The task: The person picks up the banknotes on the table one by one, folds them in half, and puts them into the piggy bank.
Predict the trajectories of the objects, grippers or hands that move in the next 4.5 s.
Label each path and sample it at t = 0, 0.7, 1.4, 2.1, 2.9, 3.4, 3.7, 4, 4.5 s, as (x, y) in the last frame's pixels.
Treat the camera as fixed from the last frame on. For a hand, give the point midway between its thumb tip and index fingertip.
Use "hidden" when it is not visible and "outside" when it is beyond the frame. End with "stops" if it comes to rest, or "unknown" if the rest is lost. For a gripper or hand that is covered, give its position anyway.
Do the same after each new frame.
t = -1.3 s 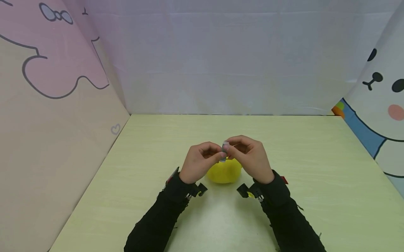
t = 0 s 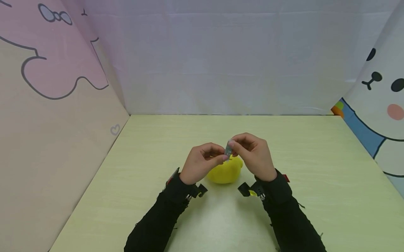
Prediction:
left hand: (226, 156) (223, 154) (224, 153) (221, 147) (216, 152) (219, 156) (220, 159) stops
right hand: (229, 144) (226, 145) (226, 146) (227, 142) (233, 145) (235, 148) (235, 150) (235, 152) (232, 152)

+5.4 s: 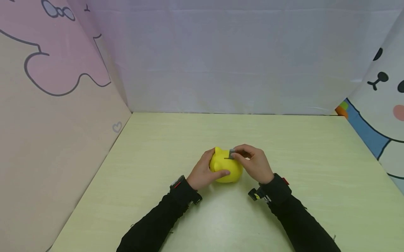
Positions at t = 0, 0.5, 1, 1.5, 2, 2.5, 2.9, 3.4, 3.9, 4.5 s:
right hand: (231, 154) (231, 156) (233, 156) (235, 155) (236, 154) (232, 158) (232, 160) stops

